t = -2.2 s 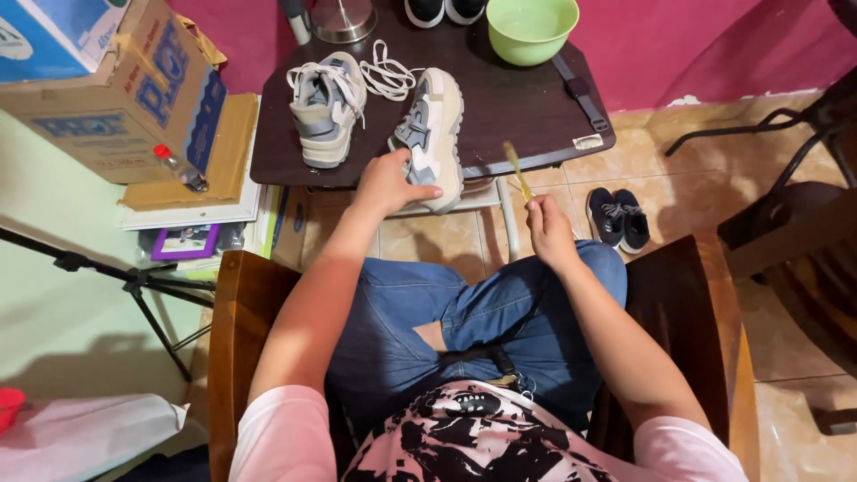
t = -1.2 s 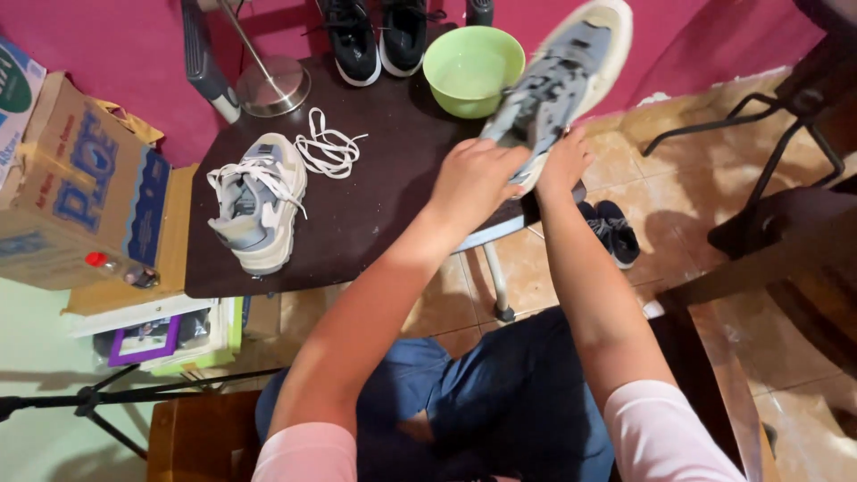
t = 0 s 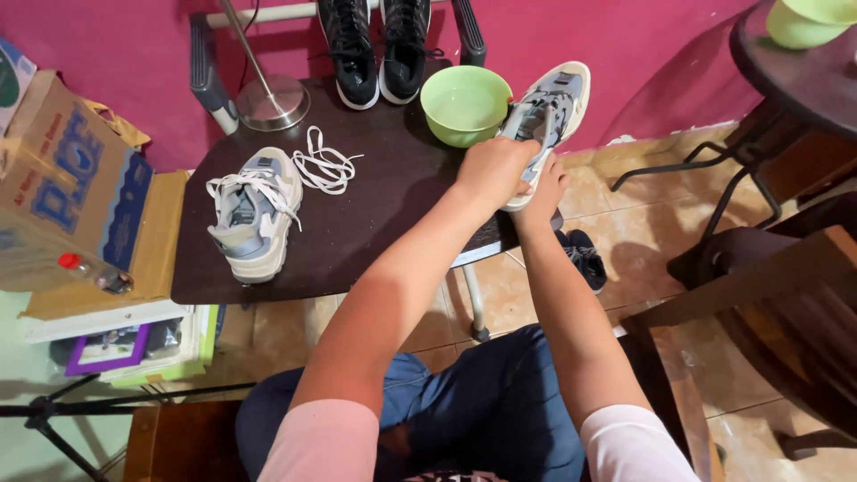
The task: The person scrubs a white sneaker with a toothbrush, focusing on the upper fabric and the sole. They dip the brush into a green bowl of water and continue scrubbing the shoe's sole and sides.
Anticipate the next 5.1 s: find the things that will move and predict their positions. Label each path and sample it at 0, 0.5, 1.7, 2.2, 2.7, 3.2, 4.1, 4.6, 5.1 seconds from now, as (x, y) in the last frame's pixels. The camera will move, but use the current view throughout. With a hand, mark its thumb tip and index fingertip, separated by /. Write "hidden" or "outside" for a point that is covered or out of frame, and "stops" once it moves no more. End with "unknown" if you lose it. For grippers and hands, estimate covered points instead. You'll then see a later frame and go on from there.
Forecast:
unlaced white and gray sneaker: (546, 123) (576, 89) (544, 94) (533, 102) (500, 107) (449, 131) (301, 356) (379, 401) (380, 395)
yellow toothbrush: hidden (480, 112) (464, 118) (471, 126) (478, 135) (484, 143) (442, 225) (430, 305) (461, 321)
left hand: (530, 190)/(528, 159) (587, 162)/(578, 128) (567, 135)/(539, 117) (546, 138)/(525, 110) (499, 158)/(484, 129) (442, 196)/(430, 157) (294, 439)/(267, 411) outside outside/(351, 446)
right hand: (518, 167)/(534, 158) (504, 165)/(511, 153) (536, 154)/(532, 146) (509, 164)/(507, 158) (483, 175)/(485, 159) (495, 166)/(491, 150) (476, 281)/(457, 265) (455, 357)/(443, 358) (424, 384)/(447, 363)

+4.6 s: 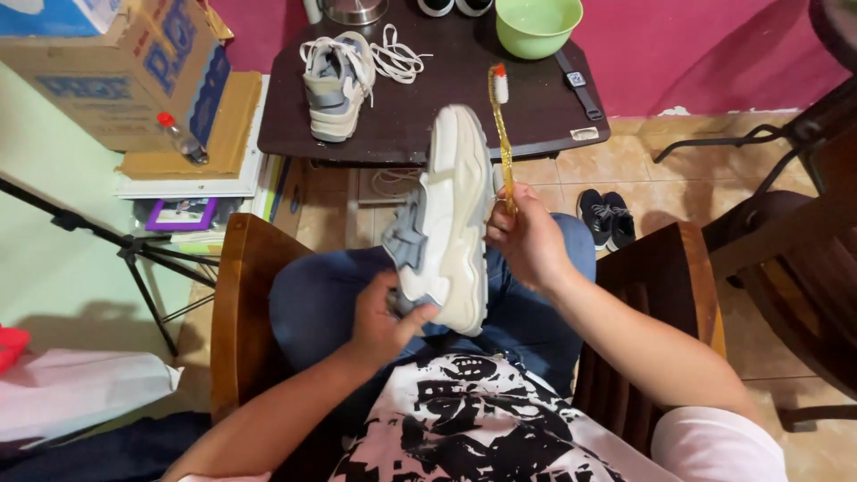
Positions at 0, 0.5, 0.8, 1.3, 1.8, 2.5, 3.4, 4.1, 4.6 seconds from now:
unlaced white and gray sneaker: (445, 221) (443, 223) (444, 219) (466, 229) (483, 252) stops
yellow toothbrush: (503, 139) (529, 156) (519, 173) (496, 176) (525, 217) (505, 221) (509, 228) (515, 241) (533, 234)
left hand: (437, 311)/(410, 292) (443, 304)/(411, 265) (447, 293)/(390, 234) (472, 256)/(441, 215) (485, 287)/(447, 225) (488, 279)/(449, 228) (490, 286)/(444, 225) (485, 280)/(450, 235) (489, 282)/(450, 228)
right hand: (517, 189)/(505, 193) (485, 212)/(507, 201) (457, 229)/(498, 210) (505, 213)/(501, 207) (550, 257)/(549, 249) (531, 253)/(521, 231) (535, 257)/(522, 235) (550, 267)/(539, 252) (567, 259)/(559, 248)

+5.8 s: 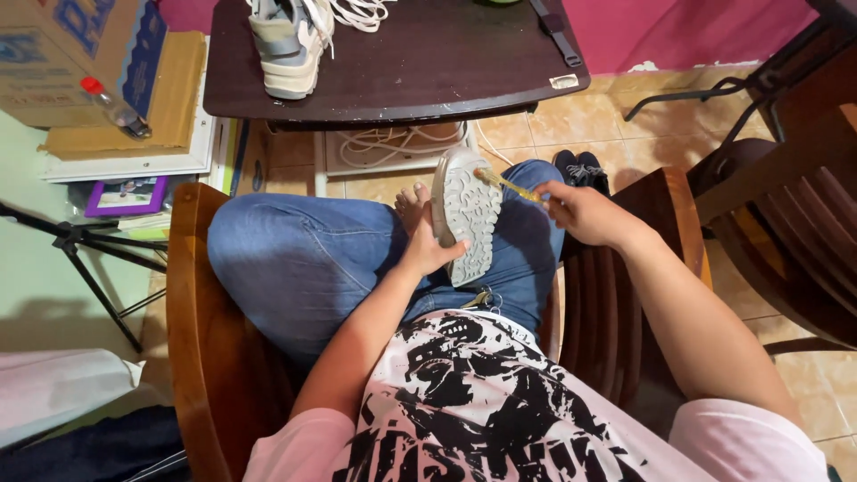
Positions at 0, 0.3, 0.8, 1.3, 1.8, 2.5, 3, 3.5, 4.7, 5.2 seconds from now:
unlaced white and gray sneaker: (466, 214) (463, 217) (466, 215) (462, 217) (464, 216) (466, 214) (465, 216) (461, 215) (451, 210) (448, 214)
yellow toothbrush: (514, 189) (517, 213) (508, 203) (506, 219) (524, 184) (525, 188) (502, 194) (512, 221) (502, 188) (494, 172)
left hand: (471, 252)/(417, 185) (475, 246)/(431, 186) (472, 250)/(426, 188) (471, 249)/(423, 187) (472, 246)/(425, 187) (471, 244)/(431, 183) (470, 249)/(423, 183) (474, 243)/(431, 186) (461, 222)/(414, 186) (448, 224)/(413, 174)
right hand: (552, 207)/(535, 198) (550, 228)/(542, 227) (524, 225)/(520, 226) (523, 240)/(517, 245) (553, 203)/(536, 198) (553, 200)/(537, 192) (526, 213)/(511, 209) (536, 241)/(528, 250) (529, 210)/(520, 207) (527, 182)/(519, 173)

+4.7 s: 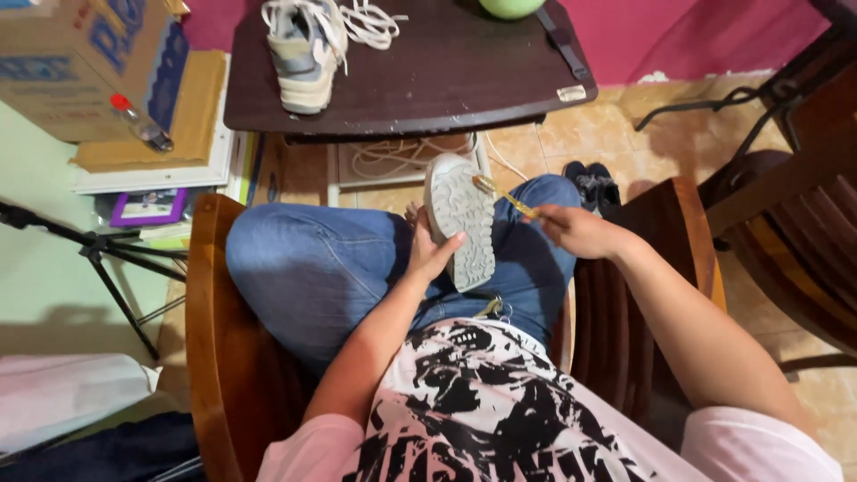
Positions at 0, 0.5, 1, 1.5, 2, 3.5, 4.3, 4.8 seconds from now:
unlaced white and gray sneaker: (461, 221) (457, 225) (458, 221) (455, 222) (472, 228) (461, 208) (402, 121) (389, 121)
yellow toothbrush: (510, 199) (502, 184) (510, 197) (515, 188) (499, 190) (495, 169) (434, 101) (409, 88)
left hand: (471, 233)/(424, 198) (457, 234)/(423, 187) (456, 227)/(424, 180) (455, 228)/(424, 186) (471, 239)/(440, 190) (466, 216)/(425, 172) (406, 145)/(358, 87) (388, 146)/(341, 82)
right hand: (537, 221)/(528, 218) (535, 193)/(527, 184) (546, 198)/(541, 194) (549, 192)/(543, 185) (528, 197)/(520, 189) (526, 193)/(519, 183) (473, 130)/(460, 113) (464, 107)/(447, 92)

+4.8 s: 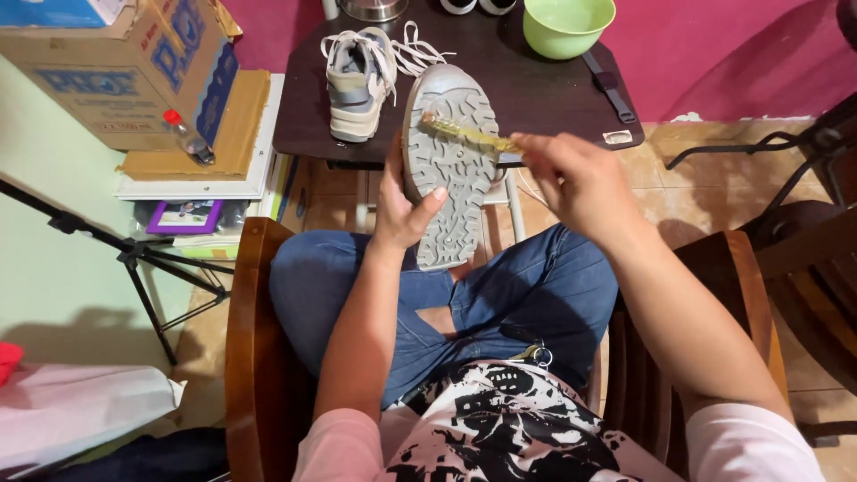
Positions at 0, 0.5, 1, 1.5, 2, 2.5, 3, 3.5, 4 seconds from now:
unlaced white and gray sneaker: (449, 163) (453, 167) (453, 165) (457, 169) (459, 174) (462, 177) (456, 174) (452, 170) (460, 177)
yellow toothbrush: (475, 135) (477, 140) (477, 131) (476, 135) (484, 147) (510, 118) (491, 147) (472, 155) (492, 150)
left hand: (447, 188)/(403, 122) (449, 189)/(407, 125) (453, 193)/(411, 126) (460, 200)/(420, 128) (461, 200)/(423, 131) (465, 200)/(428, 127) (452, 186)/(415, 131) (451, 177)/(408, 128) (465, 189)/(425, 130)
right hand: (529, 157)/(515, 142) (520, 159)/(505, 144) (516, 152)/(505, 133) (522, 150)/(510, 137) (519, 161)/(510, 149) (550, 151)/(535, 129) (534, 167)/(522, 150) (510, 175)/(497, 160) (535, 163)/(526, 150)

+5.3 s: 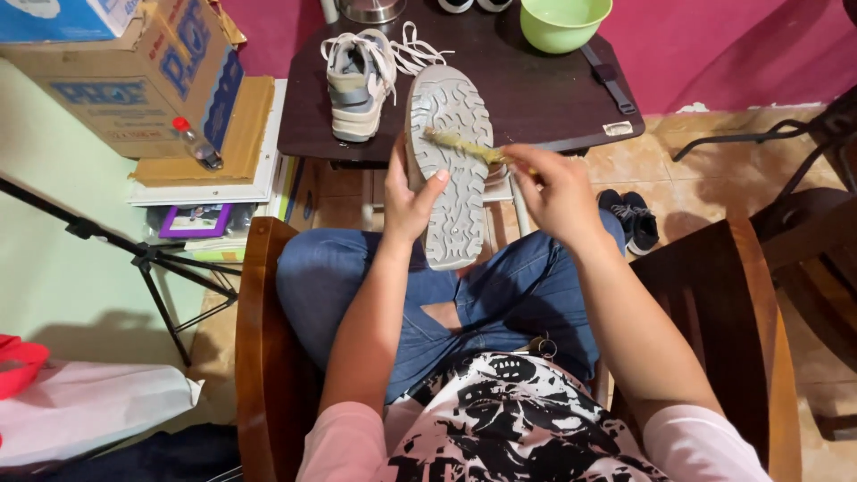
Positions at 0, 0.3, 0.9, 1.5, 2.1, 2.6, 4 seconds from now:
unlaced white and gray sneaker: (450, 165) (449, 165) (441, 160) (438, 155) (412, 148) stops
yellow toothbrush: (477, 150) (467, 148) (482, 134) (470, 152) (458, 150) (464, 143) (462, 154)
left hand: (451, 170)/(410, 125) (448, 169)/(409, 126) (444, 165)/(398, 125) (445, 166)/(394, 124) (411, 153)/(362, 123) (420, 160)/(368, 122) (411, 158)/(362, 123)
right hand: (510, 168)/(499, 149) (505, 168)/(494, 147) (519, 171)/(508, 149) (509, 178)/(496, 161) (492, 187)/(485, 167) (488, 180)/(485, 158) (493, 195)/(486, 174)

